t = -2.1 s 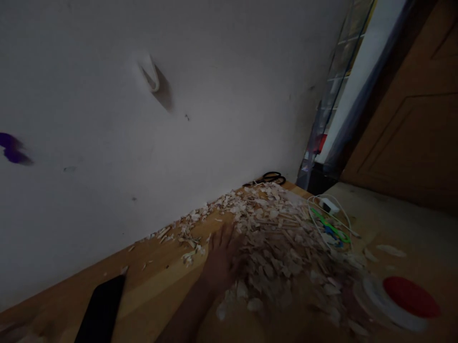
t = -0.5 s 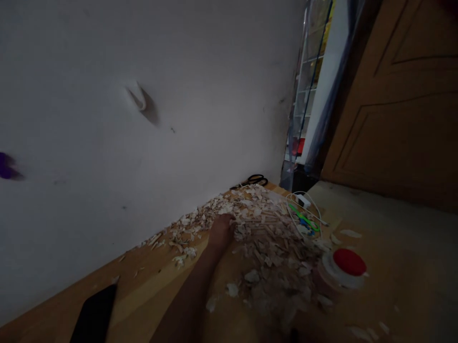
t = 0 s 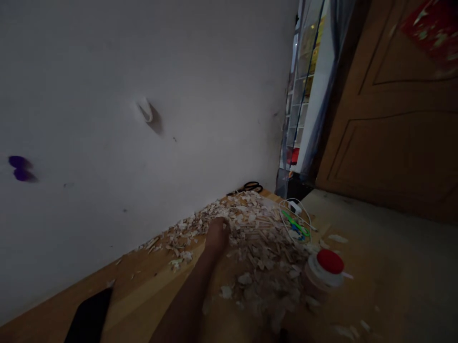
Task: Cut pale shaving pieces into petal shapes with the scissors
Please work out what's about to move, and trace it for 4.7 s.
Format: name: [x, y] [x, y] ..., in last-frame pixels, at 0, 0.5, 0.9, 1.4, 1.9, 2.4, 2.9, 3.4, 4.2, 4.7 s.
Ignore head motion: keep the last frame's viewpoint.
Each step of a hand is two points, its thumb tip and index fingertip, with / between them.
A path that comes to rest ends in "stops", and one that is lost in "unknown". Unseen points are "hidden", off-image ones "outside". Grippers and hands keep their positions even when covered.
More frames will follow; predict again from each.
small black-handled scissors: hidden hidden [191, 303] [196, 305] [196, 308] [197, 315] [185, 322] [188, 317] [186, 323] [187, 321]
pale shaving piece: [225, 225] [177, 296] [157, 307] [178, 316] [181, 315] [156, 318] [157, 316] [158, 316] [153, 322] [154, 320]
left hand: [227, 227]/[229, 228] [176, 296]/[175, 293] [155, 316]/[155, 316] [177, 326]/[181, 309] [175, 326]/[177, 312] [157, 318]/[156, 318] [156, 317]/[157, 319] [157, 316]/[165, 314] [155, 319]/[154, 318] [158, 321]/[158, 316]

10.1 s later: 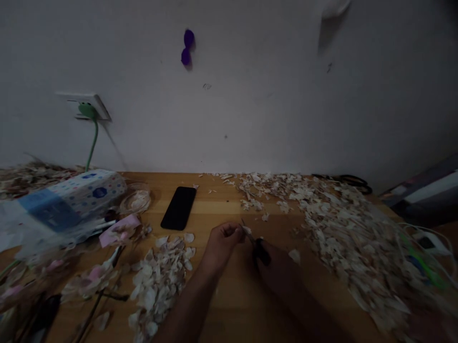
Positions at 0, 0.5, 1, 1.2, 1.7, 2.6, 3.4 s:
left hand: [246, 229]/[245, 235] [247, 231]/[246, 234] [246, 228]/[243, 237] [246, 230]/[242, 238] [244, 232]/[241, 239] [238, 234]/[240, 241] [237, 232]/[237, 239]

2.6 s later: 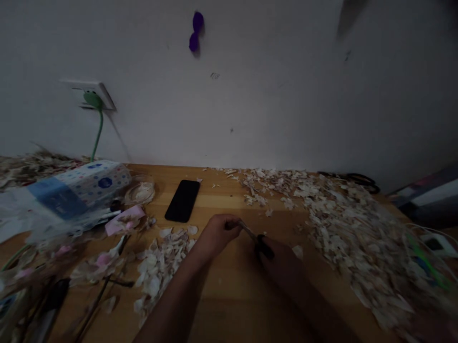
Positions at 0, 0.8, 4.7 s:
small black-handled scissors: [258, 240] [259, 241] [268, 243]
pale shaving piece: [298, 252] [298, 252] [254, 245]
left hand: [242, 227]/[244, 234] [241, 226]/[241, 233] [252, 250]/[252, 242]

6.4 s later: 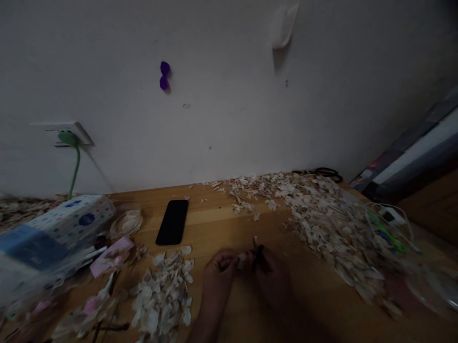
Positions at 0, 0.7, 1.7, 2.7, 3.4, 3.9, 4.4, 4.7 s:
small black-handled scissors: [257, 255] [242, 261] stops
pale shaving piece: [241, 259] hidden [221, 252] [225, 253] stops
right hand: [251, 257]/[247, 250] [248, 269]/[247, 261] [243, 276]/[242, 268] [244, 276]/[243, 276] stops

